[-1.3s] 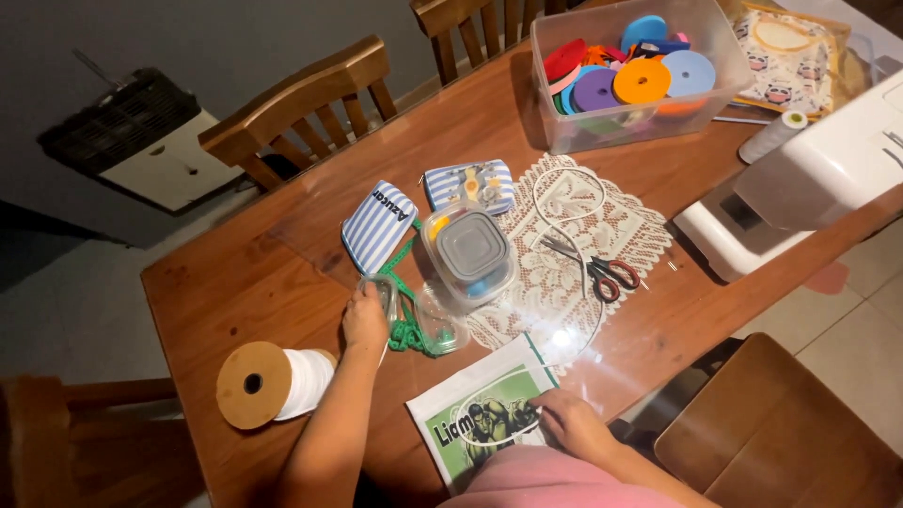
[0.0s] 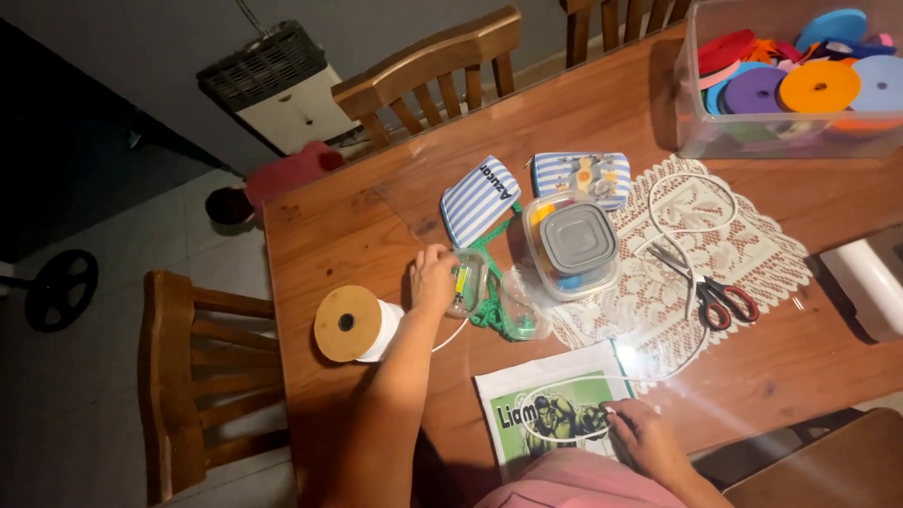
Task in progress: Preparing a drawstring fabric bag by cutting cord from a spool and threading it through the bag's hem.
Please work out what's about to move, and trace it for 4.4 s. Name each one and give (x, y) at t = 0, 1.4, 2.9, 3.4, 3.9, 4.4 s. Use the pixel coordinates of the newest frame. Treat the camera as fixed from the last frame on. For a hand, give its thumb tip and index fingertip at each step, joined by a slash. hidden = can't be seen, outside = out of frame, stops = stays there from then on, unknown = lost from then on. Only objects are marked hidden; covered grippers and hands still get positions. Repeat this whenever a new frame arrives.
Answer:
cut length of white cord: (690, 289) (691, 283) (706, 301) (708, 306) (699, 297) (681, 288)
left hand: (444, 275)/(460, 268) (465, 279)/(466, 278) (582, 397)/(583, 390) (589, 398)/(589, 396) (589, 388)/(588, 383) (602, 406)/(606, 401)
right hand: (610, 415)/(603, 407) (612, 412)/(606, 406) (586, 399)/(594, 412) (592, 393)/(605, 409) (595, 395)/(585, 396) (610, 390)/(591, 392)

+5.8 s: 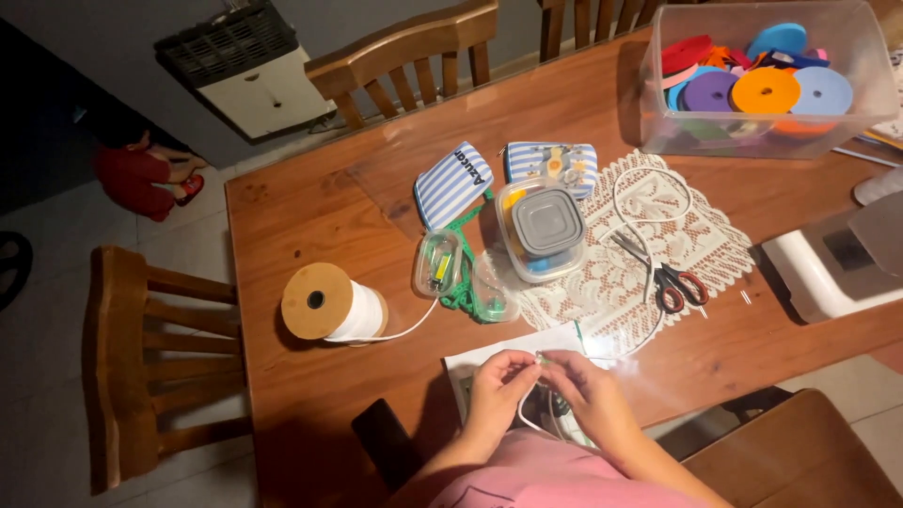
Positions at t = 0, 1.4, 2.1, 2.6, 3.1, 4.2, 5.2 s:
small metal safety pin: (539, 358) (537, 368) (530, 364) (528, 360) (526, 361) (515, 388) hidden
left hand: (537, 368)/(537, 363) (521, 360)/(526, 358) (520, 361)/(528, 359) (520, 361)/(522, 359) (515, 361)/(517, 358) (521, 399)/(527, 395) (512, 372)/(527, 366)
right hand: (549, 374)/(544, 359) (548, 381)/(552, 378) (538, 377)/(543, 375) (534, 375)/(538, 369) (530, 381)/(533, 380) (523, 408)/(518, 412) (527, 394)/(515, 366)

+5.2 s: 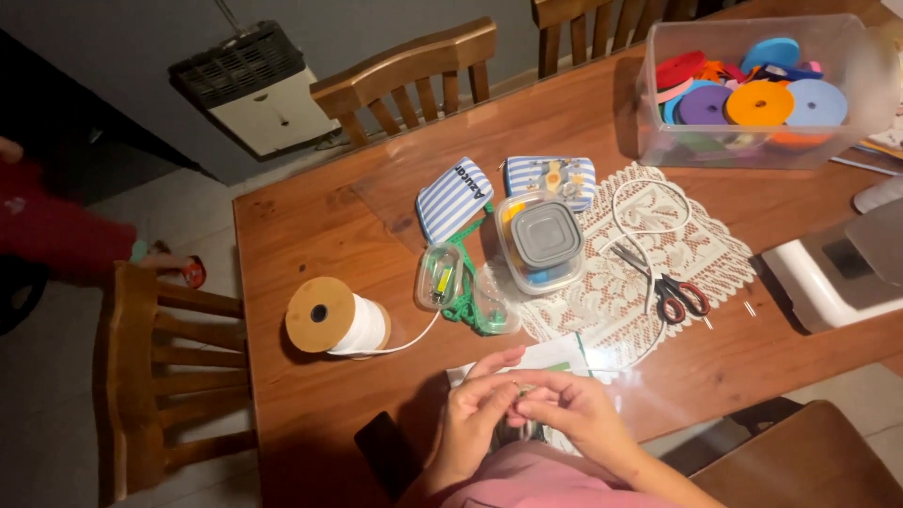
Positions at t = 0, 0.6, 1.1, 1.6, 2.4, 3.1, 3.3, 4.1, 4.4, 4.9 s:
green and white printed fabric bag: (525, 378) (543, 403) (588, 440) outside outside outside outside outside outside outside
cut length of white cord: (650, 285) (653, 276) (657, 282) (659, 286) (684, 302) (708, 304) (710, 304) (680, 294) stops
small metal safety pin: hidden (681, 304) hidden hidden (659, 427) (609, 426) (604, 427) hidden hidden hidden
left hand: (512, 382)/(528, 376) (563, 354)/(561, 333) (572, 479)/(577, 477) (599, 493)/(606, 477) (627, 492)/(624, 474) (596, 448)/(592, 444) (595, 449)/(591, 444) (597, 466)/(592, 454) (595, 473)/(585, 456) outside/(611, 500)
right hand: (529, 403)/(516, 376) (694, 316)/(694, 312) (692, 360)/(687, 360) (618, 507)/(576, 463) (654, 439)/(670, 440) (641, 427)/(621, 415) (637, 430)/(615, 423) (609, 462)/(606, 455) (599, 455)/(607, 449) outside/(610, 485)

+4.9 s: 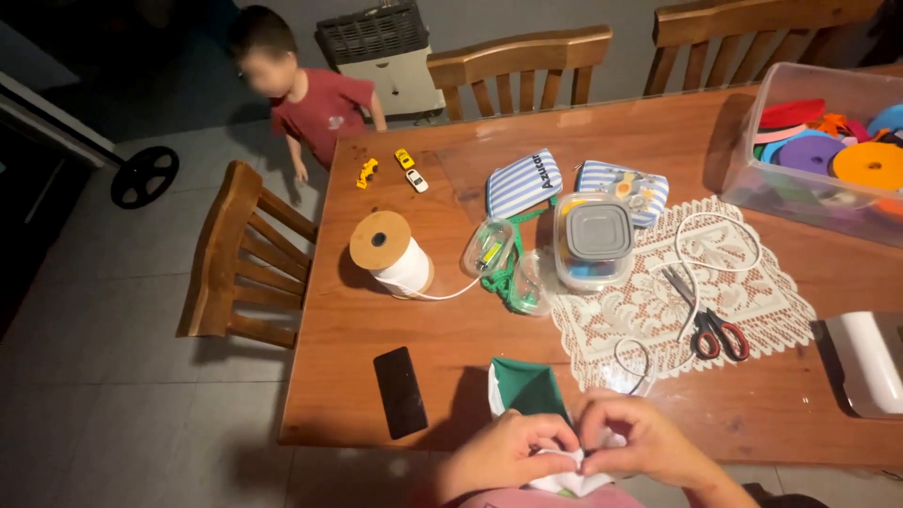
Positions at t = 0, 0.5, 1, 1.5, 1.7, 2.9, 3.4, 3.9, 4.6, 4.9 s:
green and white printed fabric bag: (539, 421) (527, 423) (536, 418) (557, 426) (534, 418) (533, 411) (545, 404) (547, 396) (563, 408) (556, 404)
cut length of white cord: (694, 294) (696, 289) (692, 294) (689, 290) (692, 287) (710, 303) (726, 307) (731, 307) stops
left hand: (572, 466)/(573, 454) (556, 474)/(552, 449) (560, 478)/(553, 437) (559, 467)/(556, 435) (553, 456)/(551, 443) (511, 417)/(504, 422) (525, 437)/(524, 438) (519, 428)/(518, 423) (535, 455)/(522, 420) (533, 432)/(526, 434)
right hand: (583, 473)/(577, 444) (566, 483)/(562, 465) (565, 485)/(552, 463) (573, 468)/(563, 461) (564, 465)/(554, 450) (590, 440)/(598, 446) (561, 460)/(546, 443) (558, 437)/(555, 431) (551, 471)/(545, 445) (562, 447)/(555, 442)

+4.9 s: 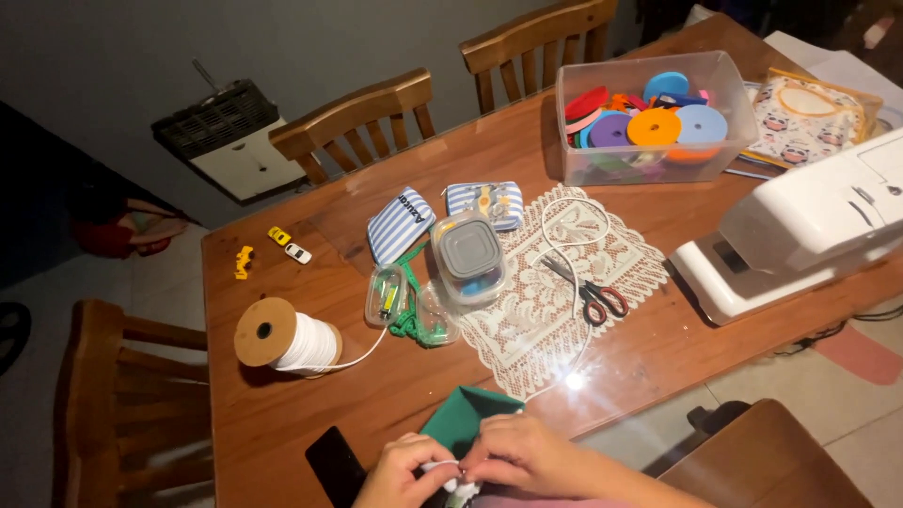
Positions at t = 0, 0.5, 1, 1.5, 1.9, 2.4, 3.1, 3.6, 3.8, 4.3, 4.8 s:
green and white printed fabric bag: (466, 435) (465, 447) (465, 452) (466, 445) (456, 450) (450, 449) (452, 446) (451, 451) (451, 449) (457, 455) (459, 451)
cut length of white cord: (577, 285) (562, 281) (554, 280) (547, 279) (539, 282) (532, 283) (536, 280) (539, 277) stops
left hand: (460, 468)/(454, 473) (466, 482)/(456, 483) (468, 485)/(462, 485) (469, 494)/(456, 485) (456, 488)/(454, 483) (457, 483)/(446, 483) (452, 474)/(447, 474) (448, 458)/(448, 446) (451, 459)/(450, 455) (463, 489)/(454, 475) (453, 489)/(458, 469)
right hand: (471, 479)/(467, 476) (474, 497)/(472, 489) (475, 503)/(477, 487) (474, 498)/(481, 487) (468, 497)/(474, 486) (462, 491)/(467, 482) (463, 491)/(468, 480) (474, 471)/(477, 459) (476, 478)/(479, 466) (478, 503)/(472, 485) (470, 490)/(459, 487)

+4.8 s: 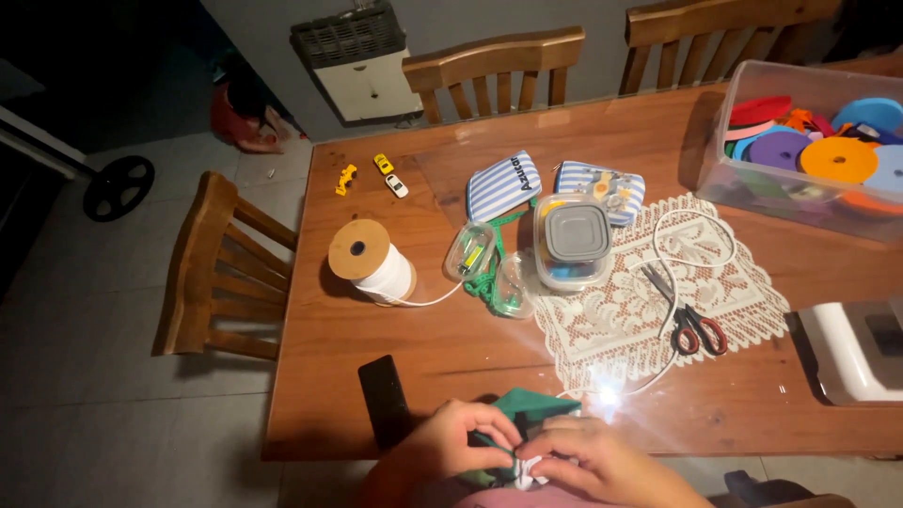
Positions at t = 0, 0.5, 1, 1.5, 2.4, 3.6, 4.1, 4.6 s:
green and white printed fabric bag: (525, 430) (536, 429) (543, 408) (543, 408) (525, 423) (536, 416) (555, 390) (557, 408)
cut length of white cord: (673, 296) (677, 299) (682, 308) (684, 306) (687, 303) (689, 309) (688, 304) (483, 365)
left hand: (508, 463)/(516, 446) (466, 423)/(451, 425) (518, 438)/(511, 436) (515, 435)/(512, 417) (518, 454)/(514, 418) (475, 399)/(462, 402) (537, 420)/(527, 420) (536, 460)/(536, 423)
right hand: (532, 472)/(520, 465) (616, 422)/(604, 397) (538, 459)/(527, 447) (538, 435)/(533, 432) (533, 456)/(507, 431) (588, 418)/(578, 392) (560, 436)/(542, 411) (543, 456)/(532, 454)

